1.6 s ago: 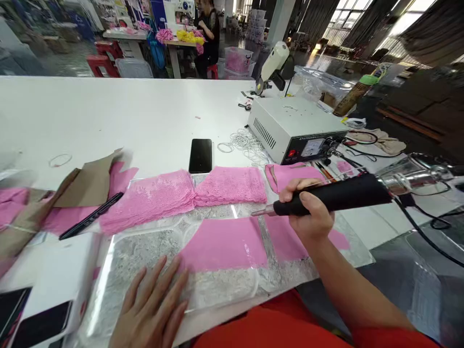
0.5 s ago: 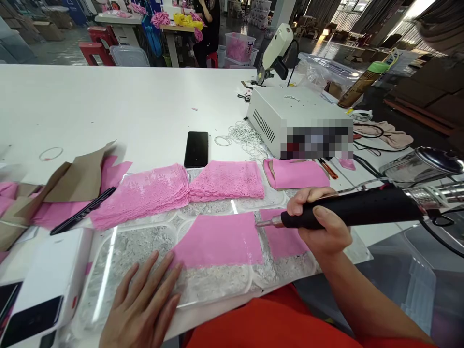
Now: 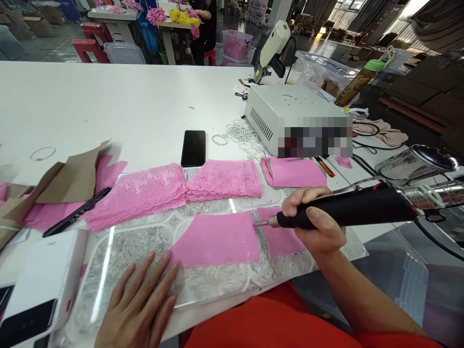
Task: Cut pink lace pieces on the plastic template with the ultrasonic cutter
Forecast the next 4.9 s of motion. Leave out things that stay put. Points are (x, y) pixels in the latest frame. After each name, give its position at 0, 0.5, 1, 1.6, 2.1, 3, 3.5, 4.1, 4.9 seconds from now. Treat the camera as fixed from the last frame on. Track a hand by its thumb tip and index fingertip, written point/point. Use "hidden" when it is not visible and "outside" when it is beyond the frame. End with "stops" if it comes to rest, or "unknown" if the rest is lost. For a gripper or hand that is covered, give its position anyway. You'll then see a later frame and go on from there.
black handheld ultrasonic cutter: (362, 207) (381, 224) (391, 220) (383, 187) (378, 185) (381, 192) (395, 198) (412, 195) (408, 191)
left hand: (174, 293)/(181, 266) (170, 291)/(181, 264) (168, 292)/(177, 266) (271, 270)/(276, 251) (278, 276)/(279, 255) (281, 283)/(281, 259) (279, 286)/(281, 264) (278, 279)/(284, 258) (265, 247)/(271, 228)
right hand: (311, 209)/(308, 204) (326, 230)/(318, 220) (337, 223)/(329, 215) (329, 189)/(325, 183) (319, 189)/(320, 186) (328, 200)/(324, 195) (346, 213)/(337, 204) (356, 202)/(347, 196) (348, 191)/(346, 187)

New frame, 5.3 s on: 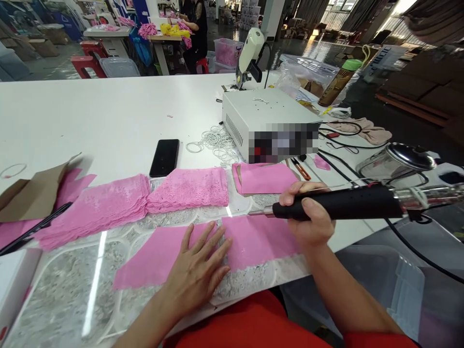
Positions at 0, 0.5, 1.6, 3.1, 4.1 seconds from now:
black handheld ultrasonic cutter: (359, 203) (376, 206) (400, 207) outside outside
right hand: (304, 200)/(304, 194) (319, 201)/(319, 197) (339, 199)/(340, 197) (385, 218)/(382, 214) (392, 223)/(386, 218)

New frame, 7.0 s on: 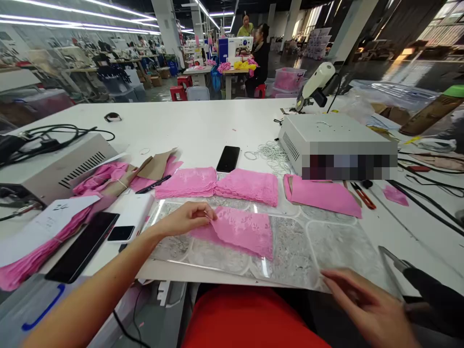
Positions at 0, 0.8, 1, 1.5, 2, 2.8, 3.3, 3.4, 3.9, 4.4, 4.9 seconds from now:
lined pink lace piece: (244, 230) (233, 232) (231, 229) (190, 159) (239, 183) (244, 183) (243, 182) (242, 183) (243, 183) hidden hidden
left hand: (213, 219)/(213, 221) (193, 240)/(198, 235) (191, 227)/(193, 233) (158, 168)/(158, 172) (217, 186)/(218, 192) (228, 186)/(226, 183) (226, 185)/(225, 180) (225, 185)/(224, 180) (218, 213)/(211, 213) (247, 204)/(257, 197) (229, 195)/(234, 189)
right hand: (313, 277)/(309, 274) (260, 253)/(253, 253) (259, 240)/(258, 247) (215, 160)/(212, 164) (251, 186)/(247, 190) (257, 195)/(254, 198) (257, 194)/(254, 197) (257, 194)/(254, 197) (256, 195)/(254, 198) (257, 192)/(254, 196) (263, 209)/(260, 203)

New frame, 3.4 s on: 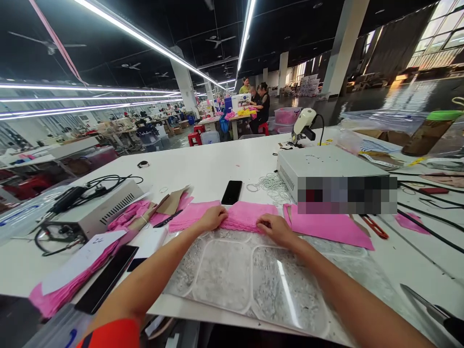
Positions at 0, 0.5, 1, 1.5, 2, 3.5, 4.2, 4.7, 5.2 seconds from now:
sheer pink lace piece: hidden hidden hidden hidden (257, 219) (247, 238) (243, 257) (236, 255) (226, 267)
left hand: (231, 217)/(230, 212) (222, 244)/(216, 244) (251, 235)/(260, 228) (234, 226)/(239, 221) (248, 225)/(245, 221) (226, 221)/(230, 214) (234, 224)/(240, 221) (212, 252)/(211, 258) (228, 235)/(234, 236)
right hand: (259, 225)/(258, 228) (260, 226)/(258, 229) (259, 223)/(258, 227) (265, 240)/(263, 234) (266, 225)/(266, 231) (259, 266)/(249, 266) (262, 272)/(253, 274) (262, 273)/(253, 274) (255, 227)/(255, 220)

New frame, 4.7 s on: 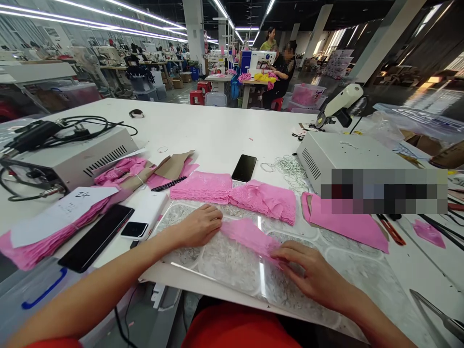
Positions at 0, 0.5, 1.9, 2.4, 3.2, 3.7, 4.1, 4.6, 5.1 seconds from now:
sheer pink lace piece: (251, 237) (244, 244) stops
sheer pink lace piece: (272, 200) (264, 198) (282, 214) (267, 201) (301, 220) (330, 252) (331, 237) (323, 265) (322, 266)
left hand: (221, 228)/(218, 233) (241, 213)/(247, 215) (263, 206)/(259, 213) (266, 195)/(257, 202) (278, 228)/(290, 212) (307, 265)/(307, 261) (308, 229)/(306, 234) (310, 279)/(316, 281) (297, 285)/(301, 282)
right hand: (281, 260)/(269, 259) (272, 210)/(272, 201) (300, 226)/(293, 223) (255, 212)/(254, 216) (319, 220)/(308, 226) (358, 256)/(355, 254) (357, 241)/(352, 248) (363, 274)/(358, 270) (368, 275)/(367, 283)

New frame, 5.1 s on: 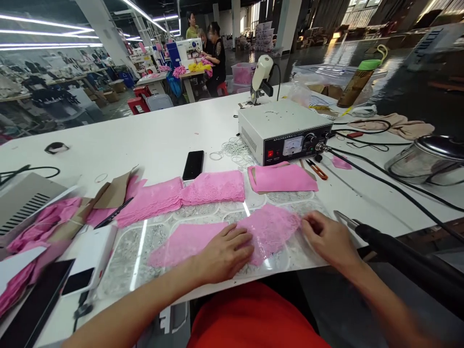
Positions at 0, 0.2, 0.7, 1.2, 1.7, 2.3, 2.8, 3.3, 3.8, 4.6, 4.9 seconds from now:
sheer pink lace piece: (270, 230) (274, 231) (261, 235) (265, 232) (265, 234) (269, 234) (269, 234) (269, 234) (269, 234) hidden hidden
plain pink fabric piece: (283, 178) (283, 178) (283, 178) (283, 178) (283, 178) (281, 175) (279, 175) (278, 178) (273, 230) stops
left hand: (250, 257)/(255, 252) (246, 251)/(253, 247) (227, 259)/(233, 234) (245, 256)/(245, 259) (238, 266)/(250, 239) (264, 185)/(263, 178) (265, 180)/(263, 174) (253, 189)/(252, 192) (251, 250)/(250, 261) stops
right hand: (301, 221)/(303, 227) (310, 229)/(315, 234) (285, 228)/(283, 224) (288, 228)/(287, 226) (288, 224)/(286, 225) (287, 181)/(282, 180) (282, 184)/(280, 182) (297, 189)/(288, 187) (300, 225)/(287, 228) (282, 250)/(275, 250) (268, 254)/(266, 261)

